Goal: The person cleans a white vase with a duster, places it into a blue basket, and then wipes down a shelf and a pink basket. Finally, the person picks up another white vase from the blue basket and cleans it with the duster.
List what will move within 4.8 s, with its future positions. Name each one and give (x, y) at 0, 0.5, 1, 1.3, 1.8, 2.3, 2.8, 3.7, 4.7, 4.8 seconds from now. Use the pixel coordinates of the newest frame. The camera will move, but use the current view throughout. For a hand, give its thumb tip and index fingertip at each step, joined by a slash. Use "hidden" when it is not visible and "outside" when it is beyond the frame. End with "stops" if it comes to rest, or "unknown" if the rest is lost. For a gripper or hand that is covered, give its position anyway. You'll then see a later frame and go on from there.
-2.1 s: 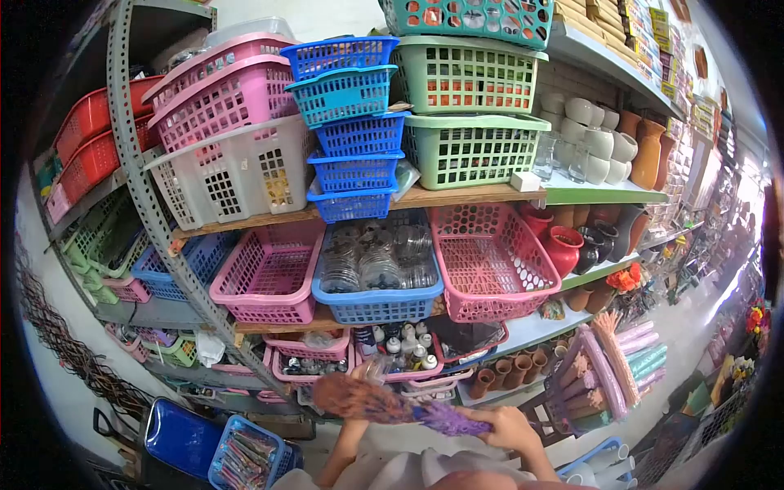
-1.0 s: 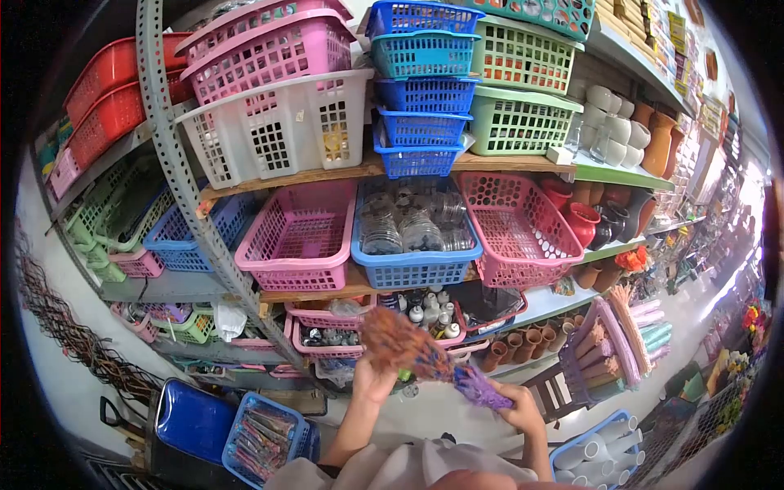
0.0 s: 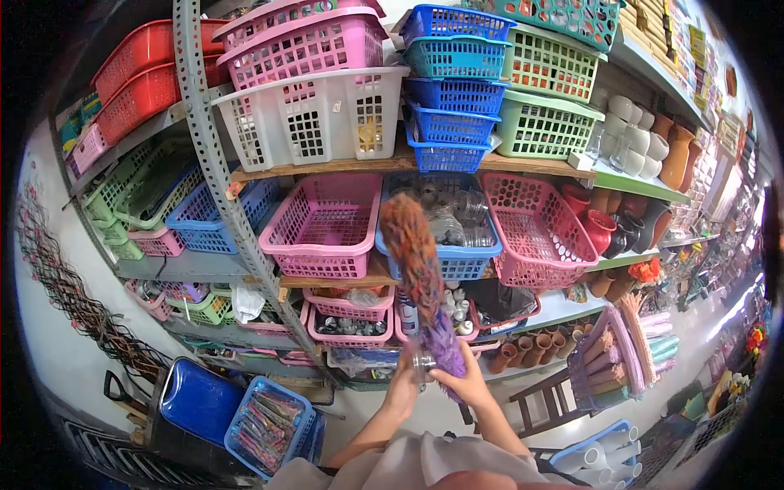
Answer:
brown and purple feather duster: (424, 288) (389, 352) (390, 382) (423, 377) (544, 230) (534, 242) (553, 252) stops
clear round glass dish: (420, 366) (384, 359) (380, 339) (396, 334) (423, 300) (457, 273) (516, 238) (529, 216) hidden hidden
left hand: (416, 364)/(418, 345) (357, 351)/(389, 334) (366, 334)/(391, 325) (371, 332)/(397, 320) (395, 289)/(427, 280) (430, 258)/(464, 256) (502, 207)/(524, 223) (475, 210)/(468, 199) (416, 199)/(414, 191) (417, 200)/(416, 193)
right hand: (432, 371)/(446, 341) (442, 401)/(448, 375) (458, 418)/(453, 393) (488, 413)/(483, 391) (573, 278)/(589, 251) (553, 250)/(561, 238) (526, 240)/(519, 223) (535, 226)/(542, 206) (444, 188)/(455, 179) (445, 191)/(455, 184)

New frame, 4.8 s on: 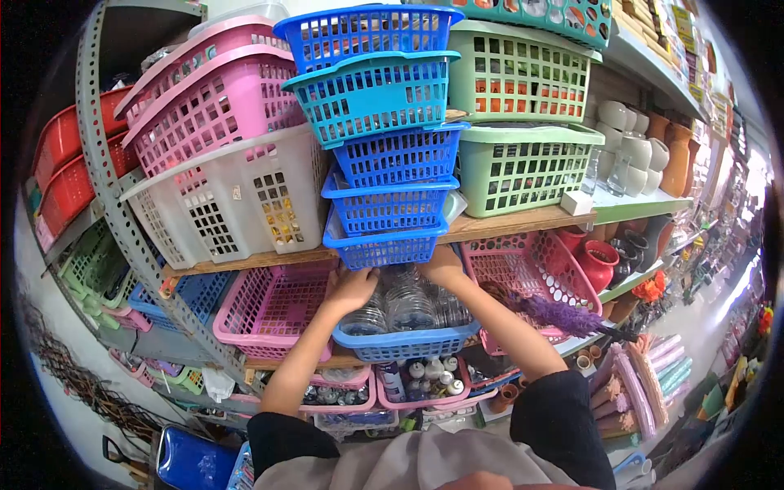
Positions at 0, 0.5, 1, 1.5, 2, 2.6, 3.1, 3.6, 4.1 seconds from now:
brown and purple feather duster: (548, 311) (548, 311) (548, 311) (548, 311) (548, 311) (548, 311) (548, 311) (529, 305) (540, 284)
white ceramic vase: hidden outside outside outside outside outside (579, 439) (442, 409) (429, 389)
left hand: (375, 274)/(373, 263) (443, 393)/(449, 388) (514, 466)/(517, 468) outside outside outside/(638, 481) (543, 451)/(566, 422) (418, 439)/(433, 414) (374, 415)/(420, 388)
right hand: (409, 257)/(421, 244) (500, 395)/(502, 391) outside outside outside outside/(636, 488) (605, 437)/(617, 401) (542, 321)/(561, 297) (569, 327)/(586, 303)

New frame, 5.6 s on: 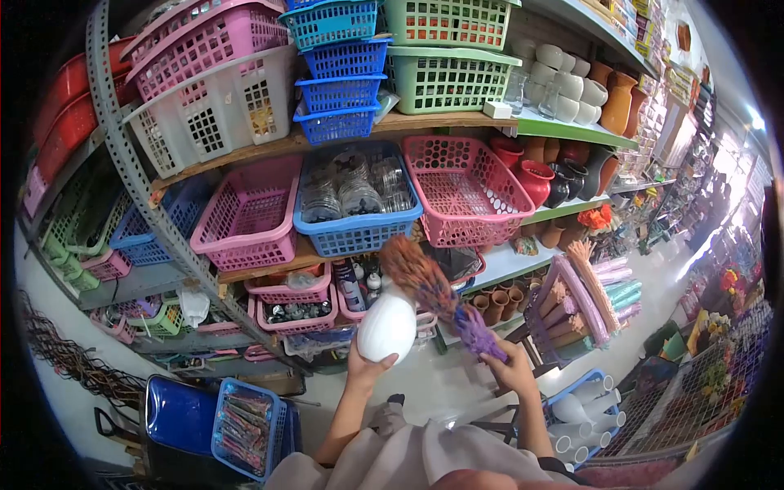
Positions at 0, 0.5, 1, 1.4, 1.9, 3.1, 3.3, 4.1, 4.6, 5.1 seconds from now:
brown and purple feather duster: (441, 298) (410, 356) (397, 323) (405, 299) (380, 332) (382, 342) (412, 277) (379, 168) (389, 186) (389, 186)
white ceramic vase: (387, 325) (389, 316) (370, 331) (369, 332) (346, 304) (349, 322) (345, 325) (299, 252) (257, 204) (212, 197)
left hand: (395, 355)/(373, 325) (387, 366)/(365, 335) (355, 355)/(371, 341) (352, 357)/(365, 341) (305, 331)/(357, 322) (325, 338)/(344, 319) (348, 345)/(354, 325) (323, 298)/(293, 261) (279, 258)/(253, 211) (220, 224)/(203, 193)
right hand: (481, 369)/(483, 346) (474, 388)/(470, 364) (457, 375)/(459, 350) (448, 350)/(456, 327) (436, 367)/(433, 350) (444, 371)/(438, 352) (455, 339)/(459, 313) (379, 189)/(382, 182) (264, 214)/(276, 185) (210, 211)/(210, 177)

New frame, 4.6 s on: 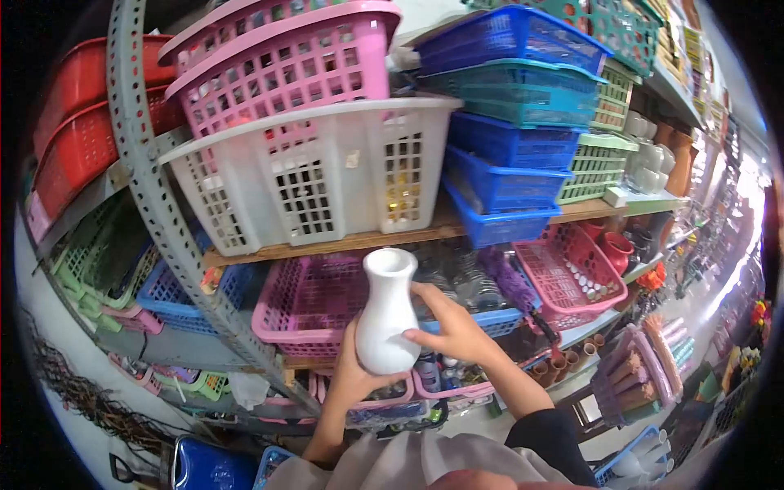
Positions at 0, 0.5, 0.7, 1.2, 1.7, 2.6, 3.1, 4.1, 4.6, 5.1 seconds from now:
white ceramic vase: (387, 316) (300, 278) (289, 268) (316, 276) (312, 277) (310, 263) stops
white ceramic vase: hidden hidden hidden hidden hidden outside outside outside (639, 478) (608, 426)
left hand: (407, 375)/(364, 314) (298, 311)/(273, 268) (293, 291)/(268, 260) (312, 249)/(301, 228) (303, 246)/(287, 225) (481, 400)/(482, 396) (597, 479)/(599, 476) outside (614, 487)/(640, 464) (578, 461)/(595, 409)
right hand: (404, 334)/(410, 289) (290, 298)/(289, 254) (279, 277)/(285, 240) (297, 238)/(303, 218) (302, 243)/(305, 222) (509, 418)/(511, 403) outside/(603, 489) (620, 489)/outside (636, 479)/(646, 480) (614, 432)/(631, 412)

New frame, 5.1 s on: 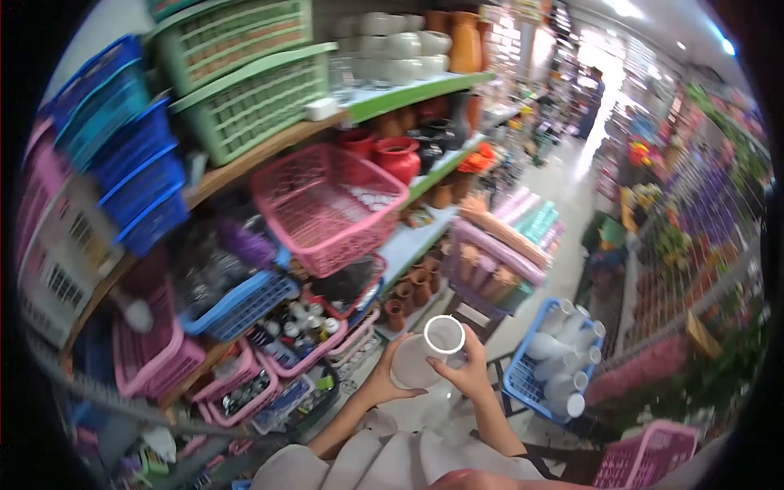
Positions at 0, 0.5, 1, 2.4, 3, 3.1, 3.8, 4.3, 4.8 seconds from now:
brown and purple feather duster: (245, 241) (245, 241) (237, 233) (295, 434) (302, 429) (286, 389) (302, 424) (282, 373) (280, 387)
white ceramic vase: (425, 353) (244, 363) (196, 382) (230, 408) (243, 401) (240, 412) (242, 407) (249, 418) (241, 422)
left hand: (424, 395)/(407, 335) (265, 407)/(232, 364) (205, 428)/(206, 398) (228, 453)/(244, 418) (262, 449)/(235, 421) (280, 443)/(223, 424) (278, 441)/(228, 431) (260, 448)/(249, 425) (257, 458)/(247, 422)
right hand: (429, 361)/(443, 331) (226, 306)/(227, 268) (243, 253)/(256, 231) (364, 405)/(349, 399) (381, 413)/(363, 403) (376, 406)/(361, 393) (380, 413)/(369, 403) (362, 408)/(359, 396) (369, 401)/(355, 391)

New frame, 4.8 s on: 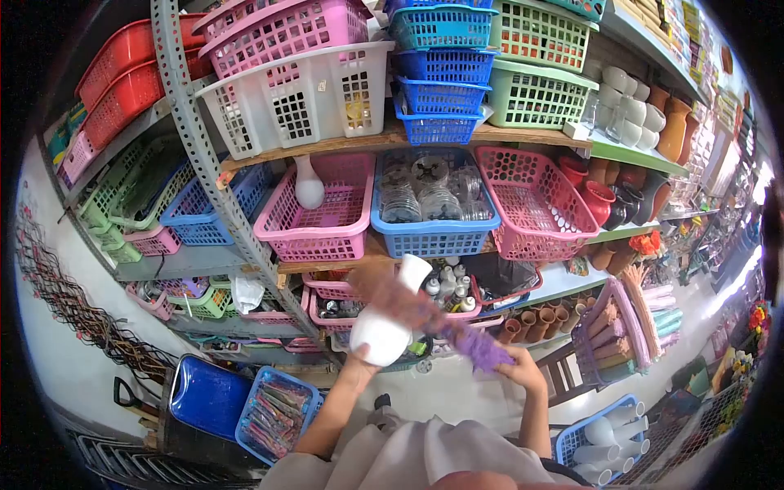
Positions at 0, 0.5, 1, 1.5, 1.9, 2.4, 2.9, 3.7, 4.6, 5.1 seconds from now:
brown and purple feather duster: (429, 316) (416, 335) (407, 358) (415, 356) (429, 318) (442, 305) (450, 270) (459, 177) (450, 187) (450, 187)
white ceramic vase: (386, 318) (367, 311) (350, 325) (343, 324) (368, 332) (380, 329) (385, 320) (348, 250) (328, 198) (342, 184)
left hand: (377, 354)/(383, 323) (342, 350)/(382, 321) (330, 336)/(351, 318) (334, 336)/(362, 319) (390, 357)/(345, 339) (390, 357)/(350, 333) (396, 350)/(354, 327) (359, 282)/(318, 249) (319, 209)/(319, 192) (324, 188)/(318, 157)
right hand: (491, 368)/(487, 355) (473, 378)/(467, 367) (474, 384)/(467, 372) (485, 383)/(478, 367) (505, 375)/(499, 351) (524, 363)/(516, 335) (515, 337)/(510, 307) (459, 192)/(464, 185) (311, 185)/(322, 169) (326, 153)/(335, 140)

